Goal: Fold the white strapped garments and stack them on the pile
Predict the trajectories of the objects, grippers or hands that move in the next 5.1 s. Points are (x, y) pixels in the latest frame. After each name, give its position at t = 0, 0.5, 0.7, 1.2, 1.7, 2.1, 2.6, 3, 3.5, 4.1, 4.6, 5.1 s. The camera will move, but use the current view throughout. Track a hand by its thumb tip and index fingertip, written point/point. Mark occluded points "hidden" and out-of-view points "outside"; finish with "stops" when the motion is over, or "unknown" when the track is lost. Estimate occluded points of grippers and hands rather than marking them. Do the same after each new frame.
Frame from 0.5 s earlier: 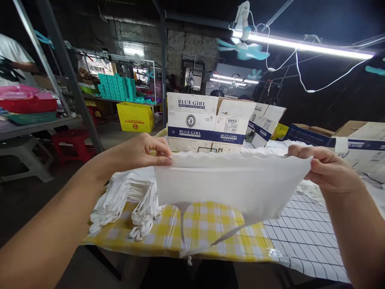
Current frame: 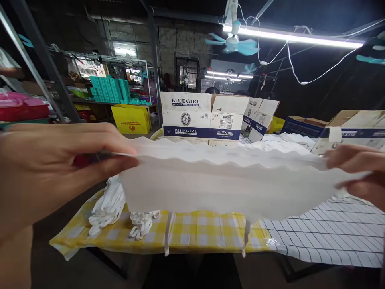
white strapped camisole top: (213, 208) (212, 226) (208, 213) (211, 205) (211, 204) (211, 204) (209, 203) (211, 202) (213, 201) (209, 201) stops

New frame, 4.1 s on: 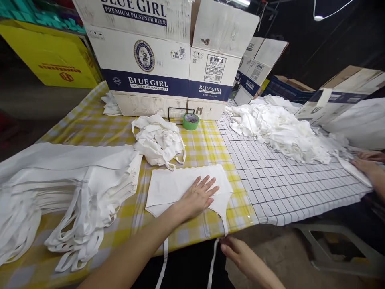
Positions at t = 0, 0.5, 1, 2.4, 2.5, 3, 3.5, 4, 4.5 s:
left hand: (214, 199)/(221, 187) (218, 198)/(225, 187) (219, 197)/(225, 186) (236, 217)/(234, 226) (224, 205)/(224, 205) (211, 191)/(210, 195) (213, 189)/(214, 190) (213, 189)/(214, 191) (210, 191)/(212, 193)
right hand: (226, 248)/(223, 249) (235, 255)/(231, 263) outside (238, 216)/(231, 216) (236, 208)/(230, 207) (227, 194)/(221, 195) (223, 189)/(216, 190) (221, 188)/(215, 190) (217, 188)/(213, 192)

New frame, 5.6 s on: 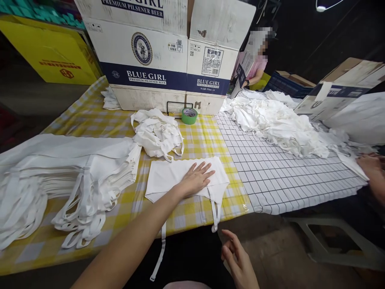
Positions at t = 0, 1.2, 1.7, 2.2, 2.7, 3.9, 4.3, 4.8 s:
left hand: (210, 180)/(216, 172) (164, 198)/(173, 186) (162, 201)/(172, 188) (176, 226)/(190, 203) (178, 226)/(184, 237) (173, 191)/(175, 190) (175, 186)/(177, 186) (177, 185)/(174, 188)
right hand: (227, 244)/(224, 231) outside/(196, 275) outside/(216, 285) (208, 251)/(210, 251) (186, 219)/(185, 227) (182, 188)/(183, 190) (178, 184)/(179, 186) (175, 183)/(175, 184)

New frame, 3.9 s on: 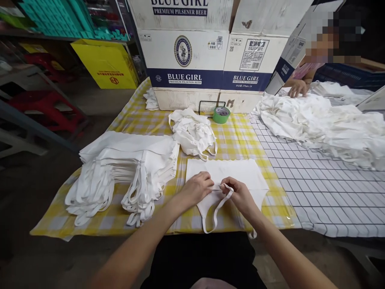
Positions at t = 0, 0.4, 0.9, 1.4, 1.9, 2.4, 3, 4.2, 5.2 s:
left hand: (212, 189)/(213, 187) (212, 184)/(214, 184) (214, 183)/(211, 185) (215, 183)/(211, 186) (213, 185)/(214, 186) (207, 188)/(212, 173) (211, 188)/(219, 176) (227, 185)/(235, 175) (247, 186)/(256, 179)
right hand: (222, 187)/(223, 189) (217, 182)/(218, 184) (214, 181)/(213, 182) (216, 181)/(214, 182) (224, 188)/(216, 189) (246, 181)/(242, 169) (214, 207)/(215, 208) (254, 206)/(253, 203) (275, 232)/(269, 219)

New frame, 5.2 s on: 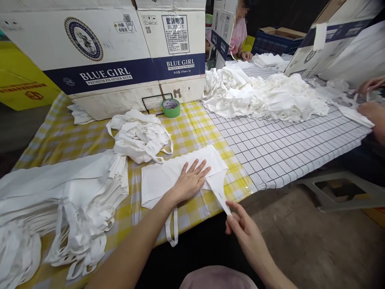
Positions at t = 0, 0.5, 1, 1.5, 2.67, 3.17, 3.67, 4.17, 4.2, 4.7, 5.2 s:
white strapped camisole top: (183, 177) (181, 177) (181, 177) (181, 178) outside (40, 193) (6, 205) stops
white strapped camisole top: (140, 136) (140, 136) (140, 136) (140, 136) (140, 136) (140, 136) (140, 136) (140, 136) (140, 136) (92, 117) (106, 100)
left hand: (204, 178)/(212, 168) (195, 178)/(201, 166) (148, 192)/(143, 177) (141, 179)/(143, 182) unknown
right hand: (230, 214)/(227, 203) (240, 204)/(237, 191) (211, 160)/(208, 150) (212, 152)/(214, 155) (49, 172)/(65, 157) (105, 155)/(103, 150) (79, 193)/(61, 187) (115, 135)/(102, 132) (112, 135)/(102, 134) outside/(20, 5) unknown

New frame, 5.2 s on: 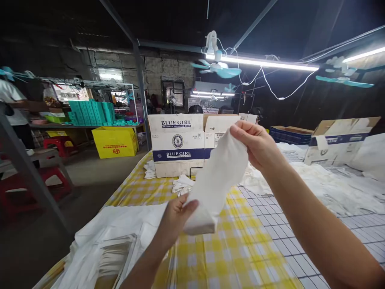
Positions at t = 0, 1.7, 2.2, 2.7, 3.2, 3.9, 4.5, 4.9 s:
white strapped camisole top: (217, 181) outside hidden (236, 278) (222, 256) (230, 269) stops
left hand: (198, 200)/(201, 197) outside outside unknown

